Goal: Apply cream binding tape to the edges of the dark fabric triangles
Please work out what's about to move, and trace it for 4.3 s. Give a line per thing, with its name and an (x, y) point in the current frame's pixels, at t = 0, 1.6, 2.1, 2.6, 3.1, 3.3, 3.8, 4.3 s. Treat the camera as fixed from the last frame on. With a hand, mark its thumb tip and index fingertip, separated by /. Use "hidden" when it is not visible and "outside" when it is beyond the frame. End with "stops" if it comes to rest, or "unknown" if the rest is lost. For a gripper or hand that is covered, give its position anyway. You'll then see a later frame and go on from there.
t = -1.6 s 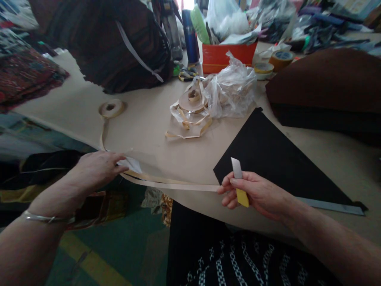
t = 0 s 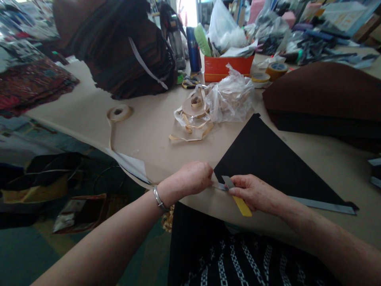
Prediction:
dark fabric triangle: (271, 164) (271, 164) (271, 164) (271, 164) (276, 174) (275, 176) (298, 221) (300, 223)
yellow-handled blade: (236, 197) hidden hidden (309, 163) (332, 204) (318, 198) (313, 193) (307, 187)
cream binding tape: (140, 181) (138, 190) (151, 189) (174, 183) (181, 175) (184, 176) (206, 171) (206, 177)
left hand: (209, 182)/(208, 184) (219, 192)/(210, 197) (225, 194)/(217, 196) (238, 183)/(235, 189) (238, 179)/(236, 186) (236, 182)/(236, 188) (262, 190)/(254, 198) (278, 199)/(268, 208)

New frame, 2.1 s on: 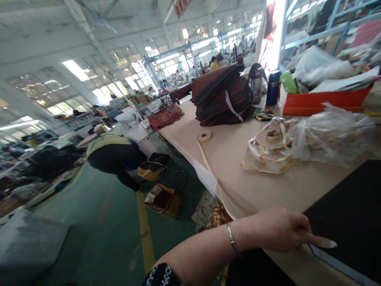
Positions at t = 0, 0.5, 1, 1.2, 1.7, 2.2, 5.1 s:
dark fabric triangle: (354, 218) (354, 218) outside outside outside outside outside
cream binding tape: (229, 200) (249, 204) (258, 199) (260, 201) (288, 207) (292, 214) hidden
left hand: (321, 247)/(305, 243) (342, 245)/(334, 249) (340, 239)/(338, 248) (335, 241)/(335, 250) outside/(380, 285) outside unknown

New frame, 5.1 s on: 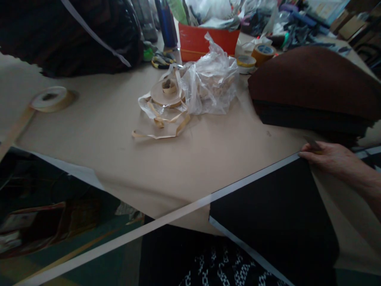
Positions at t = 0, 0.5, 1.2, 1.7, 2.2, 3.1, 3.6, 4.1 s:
dark fabric triangle: (280, 218) (280, 218) (280, 218) (280, 218) (280, 218) (261, 210) outside outside
yellow-handled blade: hidden (268, 166) (228, 180) (224, 214) (220, 217) (323, 187) hidden outside
cream binding tape: hidden (148, 223) (180, 215) (198, 208) (201, 207) (200, 153) (197, 153) (195, 153)

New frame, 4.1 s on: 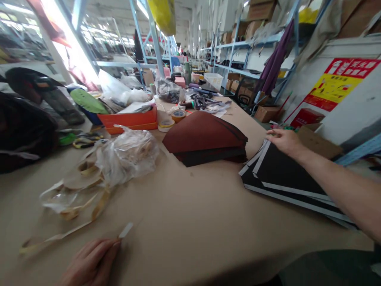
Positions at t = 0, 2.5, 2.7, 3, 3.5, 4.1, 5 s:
dark fabric triangle: (204, 131) hidden (226, 203) (187, 217) (180, 204) stops
yellow-handled blade: (274, 125) hidden (187, 145) (139, 188) (185, 233) (240, 204) (249, 212)
cream binding tape: (125, 231) (116, 243) (108, 262) (110, 261) (168, 265) (194, 242) (207, 238)
left hand: (118, 249)/(121, 247) (102, 260)/(105, 267) (90, 275)/(92, 285) (93, 281)/outside (160, 275)/outside (162, 263)/(150, 285) (174, 250)/(163, 266)

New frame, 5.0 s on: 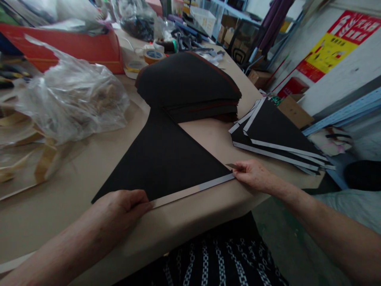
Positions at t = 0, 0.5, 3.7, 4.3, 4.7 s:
yellow-handled blade: (233, 167) (226, 160) (113, 202) (121, 238) (120, 244)
cream binding tape: (190, 191) (183, 194) outside outside outside
left hand: (153, 205)/(143, 219) (150, 204)/(142, 218) (66, 251)/(64, 236) (76, 238)/(80, 236) (68, 241)/(75, 243)
right hand: (235, 174)/(234, 178) (219, 171)/(223, 174) (107, 205)/(123, 212) (110, 232)/(104, 215) (109, 235)/(102, 224)

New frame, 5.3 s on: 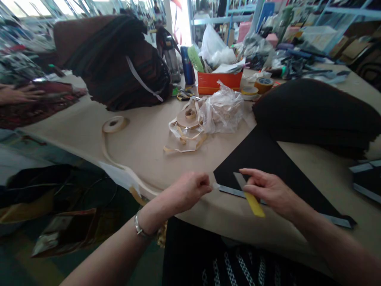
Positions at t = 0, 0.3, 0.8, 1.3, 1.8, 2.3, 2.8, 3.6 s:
dark fabric triangle: (271, 165) (271, 165) (276, 173) (292, 212) (284, 205) stops
yellow-handled blade: (249, 195) (333, 183) (330, 194) (380, 278) (303, 198) (290, 178) (326, 147) (318, 146)
cream binding tape: (149, 191) (168, 187) (187, 173) (194, 181) (205, 187) (268, 188) (264, 169) (263, 169)
left hand: (212, 188)/(208, 193) (219, 186)/(215, 193) (230, 186)/(228, 194) (244, 202)/(237, 210) (271, 211)/(263, 217) (252, 192)/(246, 201) (239, 177)/(232, 186) (237, 176)/(231, 186)
right hand: (246, 187)/(241, 176) (332, 183)/(329, 185) (328, 203)/(329, 210) (380, 278)/(370, 282) (285, 209)/(278, 205) (292, 183)/(296, 188) (319, 155)/(318, 159) (316, 153)/(313, 155)

